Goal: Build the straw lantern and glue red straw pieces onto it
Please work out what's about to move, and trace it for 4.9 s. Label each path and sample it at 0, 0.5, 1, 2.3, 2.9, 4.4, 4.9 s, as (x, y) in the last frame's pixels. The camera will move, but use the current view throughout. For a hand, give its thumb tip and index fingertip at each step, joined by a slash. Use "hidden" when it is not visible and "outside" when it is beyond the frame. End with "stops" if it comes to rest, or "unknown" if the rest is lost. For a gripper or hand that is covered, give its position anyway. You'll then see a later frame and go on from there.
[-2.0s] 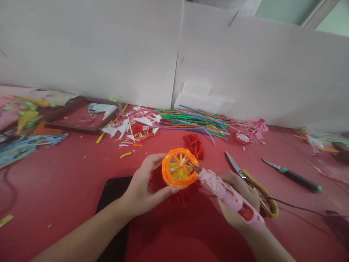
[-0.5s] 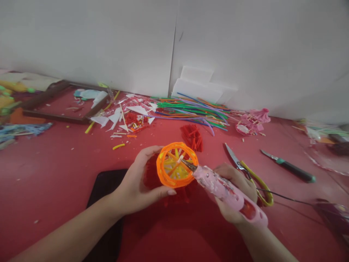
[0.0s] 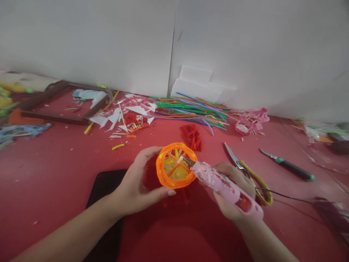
pink hot glue gun: (226, 188) (238, 158) (233, 161) (250, 163) (228, 158) (246, 185) (249, 190)
yellow-handled cutters: (249, 173) (256, 187) hidden (250, 156) stops
left hand: (169, 189)/(162, 151) (168, 183)/(160, 149) (167, 181)/(160, 147) (169, 194)/(160, 146) (174, 189)/(161, 146) (172, 183)/(157, 146) (171, 182)/(157, 146)
right hand: (214, 180)/(214, 180) (250, 166)/(242, 155) (240, 169)/(235, 157) (197, 145)/(192, 146) (241, 155)/(226, 149) (233, 184)/(231, 184) (235, 187)/(235, 187)

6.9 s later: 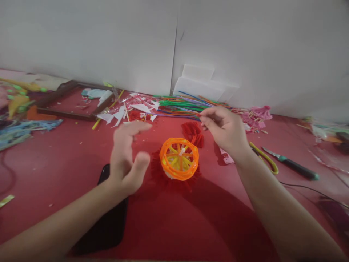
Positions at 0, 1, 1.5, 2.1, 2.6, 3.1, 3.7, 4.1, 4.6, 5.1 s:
short red straw piece: (200, 116) (220, 121) (222, 135) (197, 131) (202, 152) (197, 161) (195, 161) stops
right hand: (201, 118)/(199, 117) (193, 121)/(199, 117) (195, 140)/(207, 141) (216, 142)/(207, 143) (212, 159)/(208, 159) (208, 166)/(207, 173) (206, 167)/(205, 173) (206, 167)/(203, 170) stops

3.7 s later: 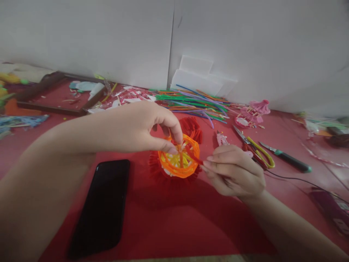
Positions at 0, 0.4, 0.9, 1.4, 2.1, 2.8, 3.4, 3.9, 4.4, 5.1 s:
short red straw piece: (195, 158) (195, 159) (195, 158) (194, 158) (193, 157) (193, 158) (193, 158) (190, 152) stops
left hand: (174, 147)/(177, 144) (175, 147)/(179, 145) (176, 146)/(180, 147) (177, 146)/(179, 148) (177, 145)/(178, 148) (177, 147)/(176, 149) (177, 146)/(177, 149) (178, 149)/(179, 152) stops
right hand: (206, 164)/(206, 170) (206, 163)/(204, 167) (204, 165)/(202, 167) (205, 164)/(203, 168) (206, 164)/(201, 167) (208, 164)/(200, 169) (206, 169)/(200, 169) (193, 152)/(193, 153) (193, 153)/(194, 156) (189, 153)/(190, 156)

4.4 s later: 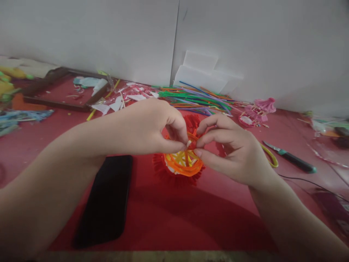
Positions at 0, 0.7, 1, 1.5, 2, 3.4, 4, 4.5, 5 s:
short red straw piece: (194, 148) (191, 147) (192, 148) (192, 147) (191, 148) (191, 148) (198, 155) (196, 152) (196, 152)
left hand: (181, 146)/(183, 149) (182, 145)/(182, 149) (183, 146)/(184, 149) (184, 147)/(183, 149) (185, 147)/(184, 150) (182, 146)/(184, 150) (184, 146)/(184, 148) (182, 139)/(187, 139) (184, 142)/(187, 145)
right hand: (196, 150)/(197, 153) (192, 150)/(193, 153) (191, 151)/(192, 153) (192, 150)/(194, 150) (192, 150)/(194, 151) (191, 150)/(192, 151) (207, 166)/(205, 152) (202, 163)/(203, 162) (207, 159)/(201, 161)

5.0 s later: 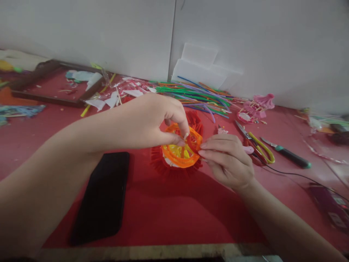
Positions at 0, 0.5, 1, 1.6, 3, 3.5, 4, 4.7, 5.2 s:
short red straw piece: (193, 148) (194, 149) (195, 150) (196, 151) (189, 140) (190, 140) (189, 140) (189, 142) (195, 151)
right hand: (204, 155)/(198, 157) (207, 155)/(198, 159) (206, 162)/(205, 163) (204, 125)/(207, 126) (190, 142)/(192, 145) stops

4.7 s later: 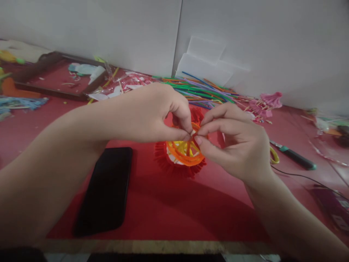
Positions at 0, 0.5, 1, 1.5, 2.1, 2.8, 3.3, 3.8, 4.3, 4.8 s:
short red straw piece: (195, 139) (201, 148) (197, 144) (197, 144) (197, 143) (201, 148) (196, 142) stops

